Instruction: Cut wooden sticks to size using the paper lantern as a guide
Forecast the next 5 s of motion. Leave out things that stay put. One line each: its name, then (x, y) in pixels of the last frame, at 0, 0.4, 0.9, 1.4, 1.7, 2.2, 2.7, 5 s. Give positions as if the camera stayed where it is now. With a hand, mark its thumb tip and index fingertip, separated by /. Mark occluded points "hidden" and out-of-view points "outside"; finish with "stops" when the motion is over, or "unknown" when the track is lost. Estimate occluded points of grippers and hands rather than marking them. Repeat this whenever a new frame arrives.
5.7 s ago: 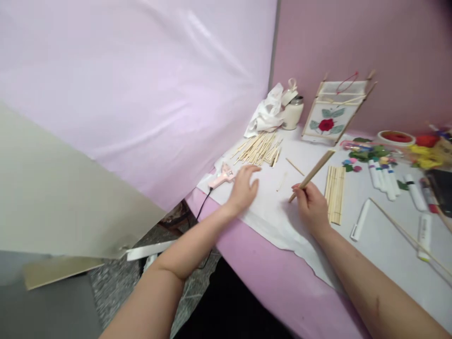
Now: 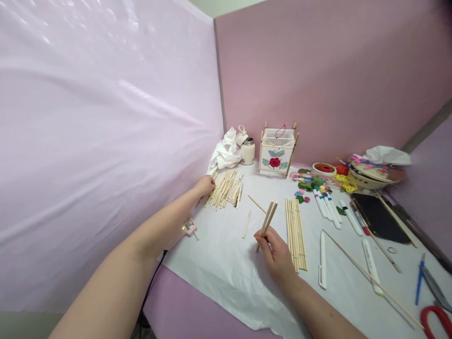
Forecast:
bundle of wooden sticks: (266, 226) (267, 228) (267, 225) (267, 225) (266, 224) (285, 214) (276, 216) (261, 209)
single wooden stick: hidden hidden hidden (211, 187) (208, 190) (254, 235) (271, 216) hidden
right hand: (260, 238)/(257, 242) (260, 238)/(257, 241) (261, 237)/(257, 241) (260, 237)/(257, 241) (260, 237)/(258, 242) (274, 227)/(271, 232) (271, 231)/(273, 239) outside

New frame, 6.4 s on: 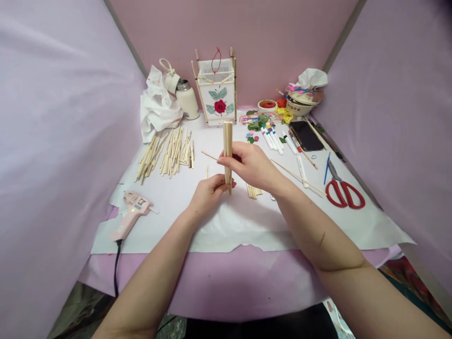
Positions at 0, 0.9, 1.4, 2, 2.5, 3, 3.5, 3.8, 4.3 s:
bundle of wooden sticks: (228, 157) (226, 158) (223, 161) (228, 165) (225, 164) (229, 161) (217, 163) (215, 163) (223, 146)
left hand: (228, 186)/(233, 183) (230, 187)/(235, 184) (228, 186)/(232, 185) (229, 187)/(235, 186) (230, 186)/(236, 186) (229, 186)/(236, 185) (193, 167)/(199, 172) (189, 170)/(197, 173) (205, 135)/(196, 105)
right hand: (221, 159)/(223, 165) (221, 164)/(222, 169) (218, 168)/(222, 176) (226, 145)/(218, 145) (220, 143)/(216, 149) (229, 140)/(223, 143) (232, 172)/(226, 164) (224, 167)/(223, 169) (222, 161)/(218, 162)

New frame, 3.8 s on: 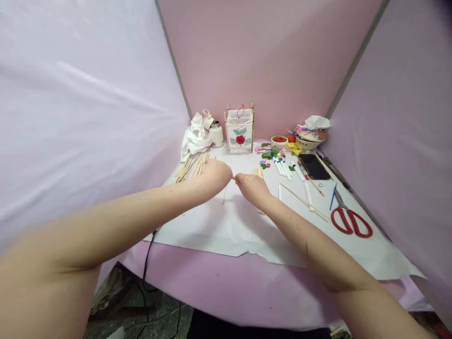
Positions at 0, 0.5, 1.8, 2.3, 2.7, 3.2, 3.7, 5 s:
bundle of wooden sticks: (234, 178) (241, 167) (237, 174) (240, 172) (239, 172) (239, 175) stops
left hand: (216, 181)/(221, 183) (231, 158)/(228, 141) (239, 171)/(241, 170) (239, 171)/(243, 170) (239, 171)/(243, 170) (220, 169)/(222, 163) (203, 175)/(204, 174) unknown
right hand: (240, 182)/(239, 184) (239, 177)/(236, 178) (236, 187)/(232, 188) stops

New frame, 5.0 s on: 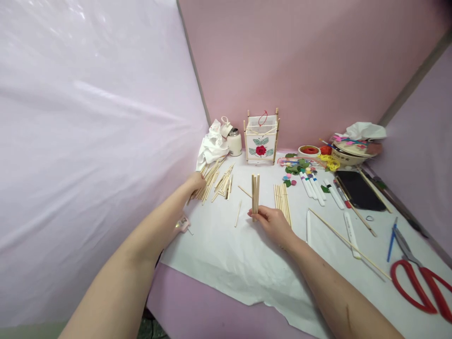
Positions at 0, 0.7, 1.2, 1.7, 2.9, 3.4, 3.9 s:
bundle of wooden sticks: (255, 197) (256, 197) (254, 197) (258, 195) (260, 189) (253, 193) (255, 196)
single wooden stick: hidden hidden (210, 168) (230, 210) (239, 203) (250, 199) hidden

